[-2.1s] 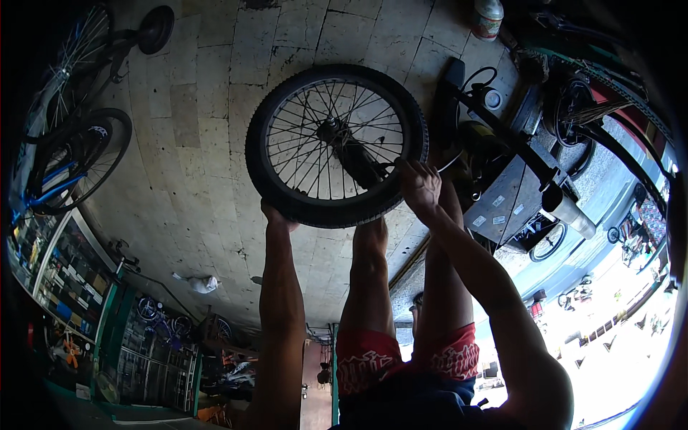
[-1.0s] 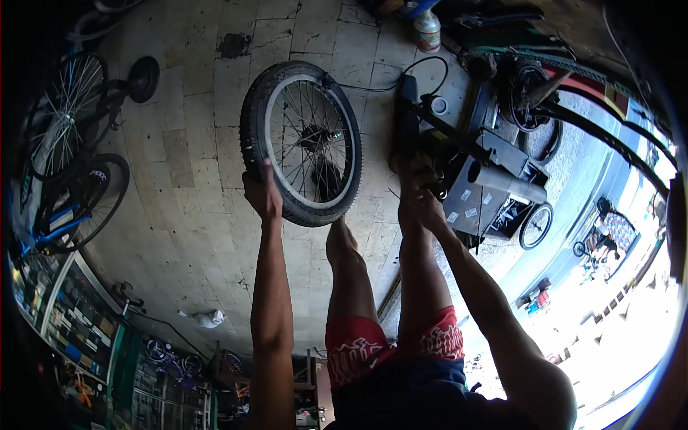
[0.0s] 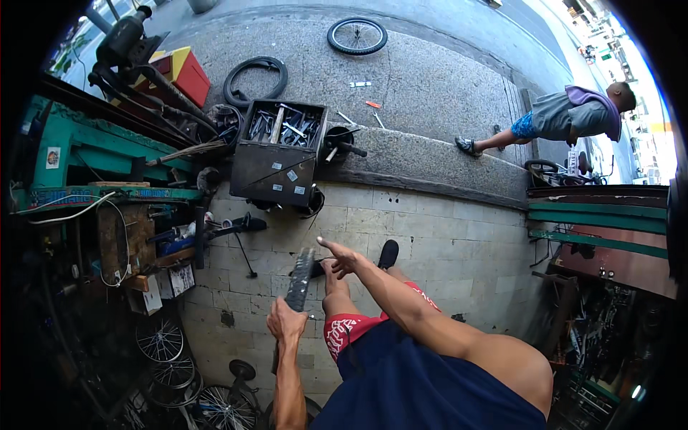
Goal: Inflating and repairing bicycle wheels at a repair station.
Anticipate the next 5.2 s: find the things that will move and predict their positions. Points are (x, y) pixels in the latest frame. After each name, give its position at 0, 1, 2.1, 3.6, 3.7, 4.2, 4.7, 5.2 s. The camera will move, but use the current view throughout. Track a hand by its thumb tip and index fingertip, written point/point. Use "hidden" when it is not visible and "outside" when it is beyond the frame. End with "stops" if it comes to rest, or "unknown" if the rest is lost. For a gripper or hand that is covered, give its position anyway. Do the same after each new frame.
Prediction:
bicycle wheel with worn gray tire: (297, 296) (544, 98) (497, 40) outside outside outside outside outside
left hand: (301, 314)/(286, 306) (454, 114)/(466, 116) outside/(469, 16) outside outside outside outside outside
right hand: (324, 245)/(327, 258) (632, 149)/(626, 109) (556, 78)/(547, 72) (450, 9)/(441, 11) (438, 8)/(430, 11) outside outside outside

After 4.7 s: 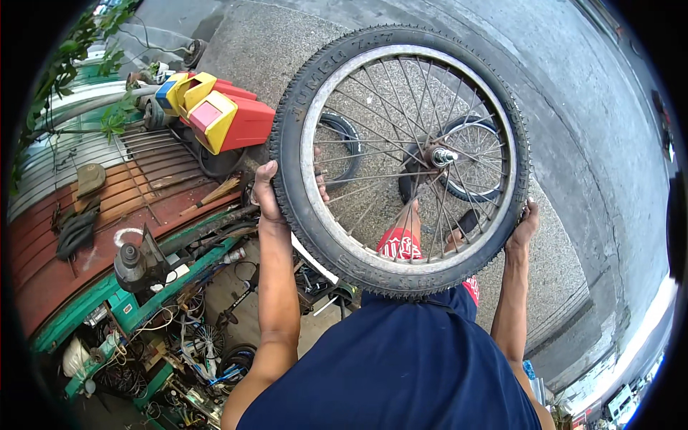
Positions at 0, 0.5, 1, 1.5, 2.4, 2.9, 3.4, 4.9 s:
bicycle wheel with worn gray tire: (406, 160) (409, 178) (395, 155) (393, 128) (395, 141) (400, 136) stops
bicycle wheel with knobby black tire: (473, 158) (473, 158) (473, 158) (473, 158) (476, 160) (512, 168) (554, 227) (320, 421)
left hand: (267, 162)/(316, 147) (296, 170)/(334, 161) (398, 160)/(390, 152) (406, 125)/(395, 114) (391, 188)/(392, 174) (425, 182)/(420, 175) (400, 256)/(395, 256) (334, 415)/(337, 414)
right hand: (533, 203)/(518, 196) (513, 210)/(499, 206) (459, 223)/(454, 224) (480, 247)/(479, 250) (493, 196)/(495, 200) (516, 202)/(522, 201) (559, 249)/(565, 239) (394, 341)/(399, 330)

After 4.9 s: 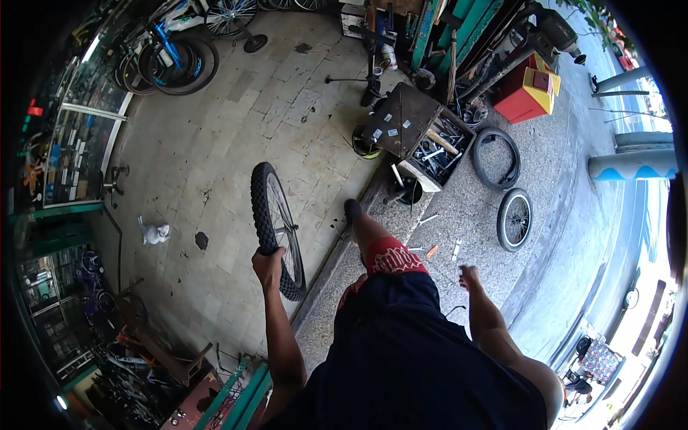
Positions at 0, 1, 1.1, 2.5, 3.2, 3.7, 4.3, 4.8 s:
bicycle wheel with knobby black tire: (278, 230) (228, 112) (232, 82) (293, 30) (300, 37) stops
left hand: (280, 248)/(277, 251) (228, 154)/(225, 166) (229, 122)/(226, 134) (277, 72)/(271, 75) (291, 54)/(286, 60) (285, 73)/(283, 76) (275, 61)/(270, 68) (272, 58)/(276, 66)
right hand: (454, 273)/(462, 272) (345, 91)/(351, 94) (336, 89)/(342, 93) (335, 91)/(338, 90) (298, 66)/(301, 69) (292, 63)/(289, 63) (281, 71)/(277, 72) (309, 82)/(308, 81)

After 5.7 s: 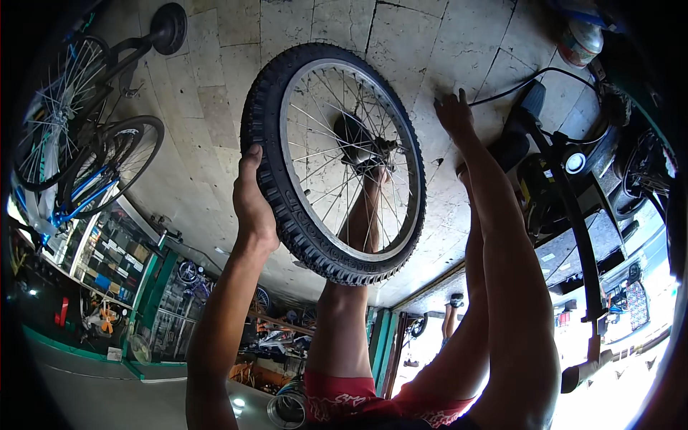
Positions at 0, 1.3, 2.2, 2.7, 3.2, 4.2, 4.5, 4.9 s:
bicycle wheel with knobby black tire: (335, 163) (352, 183) (374, 186) (368, 182) (369, 182) (347, 178) (347, 183) (348, 184)
black floor pump with hose: (573, 220) (576, 225) (579, 235) (592, 294) (601, 350) (592, 296) (594, 294) (584, 237)
left hand: (246, 148)/(272, 155) (300, 193)/(319, 201) (321, 173)/(356, 171) (308, 173)/(339, 168) (314, 164)/(345, 160) (308, 186)/(297, 185) (307, 198)/(287, 190) (305, 218)/(270, 213)
right hand: (443, 106)/(442, 100) (366, 215)/(370, 207) (392, 207)/(390, 190) (568, 369)/(620, 351) unknown

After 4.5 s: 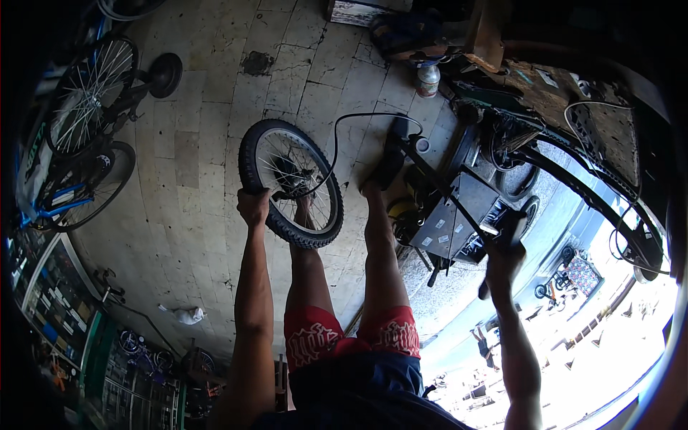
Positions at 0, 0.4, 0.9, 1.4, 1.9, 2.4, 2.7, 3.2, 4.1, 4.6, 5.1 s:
bicycle wheel with knobby black tire: (291, 183) (292, 184) (289, 190) (290, 190) (290, 190) (291, 189) (290, 188) (290, 177) (298, 174) (299, 174) (291, 147)
black floor pump with hose: (437, 181) (435, 176) (443, 187) (438, 184) (441, 184) (442, 185) (430, 186) (404, 175) (449, 180) (462, 198) (453, 190)
left hand: (269, 192)/(253, 192) (267, 206)/(241, 208) (272, 227)/(263, 227) (271, 225)/(266, 224) (259, 226)/(262, 224) (258, 223)/(261, 220) (259, 225)/(260, 230) (268, 200)/(254, 213) (293, 186)/(269, 182) (285, 182)/(263, 180) (282, 178)/(267, 168)
right hand: (492, 246)/(497, 248) (465, 202)/(465, 206) (490, 248)/(495, 251) (468, 222)/(469, 226) (469, 202)/(464, 209) (487, 261)/(491, 267) (452, 214)/(455, 219) (392, 208)/(393, 204) (470, 186)/(461, 193) (467, 240)/(469, 241) (481, 213)/(477, 229)

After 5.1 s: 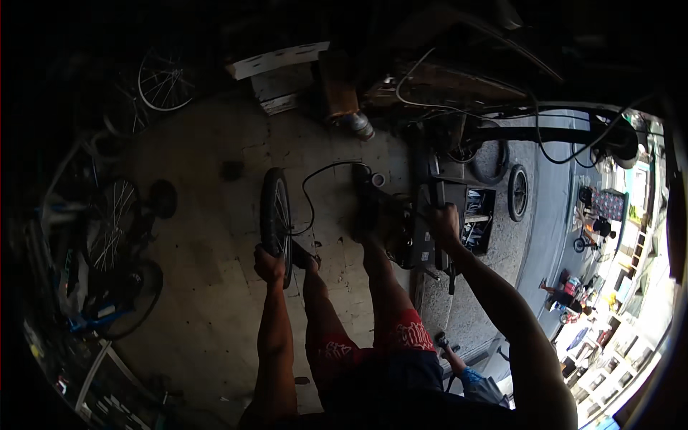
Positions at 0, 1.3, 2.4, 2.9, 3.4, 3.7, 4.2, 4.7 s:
bicycle wheel with knobby black tire: (276, 227) (308, 243) (270, 225) (271, 246) (279, 247) (281, 241) stops
black floor pump with hose: (400, 205) (382, 203) (375, 205) (391, 202) (382, 203) (400, 205) (399, 199) (418, 209)
left hand: (279, 252)/(265, 248) (332, 276)/(328, 270) (274, 236)/(265, 238) (259, 278)/(255, 283) (267, 280)/(263, 286) (271, 263)/(266, 268) (272, 258)/(266, 264) (264, 254)/(257, 260)
right hand: (427, 211)/(433, 224) (442, 199)/(444, 212) (447, 223)/(454, 230) (419, 197)/(422, 210) (455, 233)/(463, 236) (427, 218)/(432, 230) (408, 200)/(418, 206) (442, 235)/(450, 239)

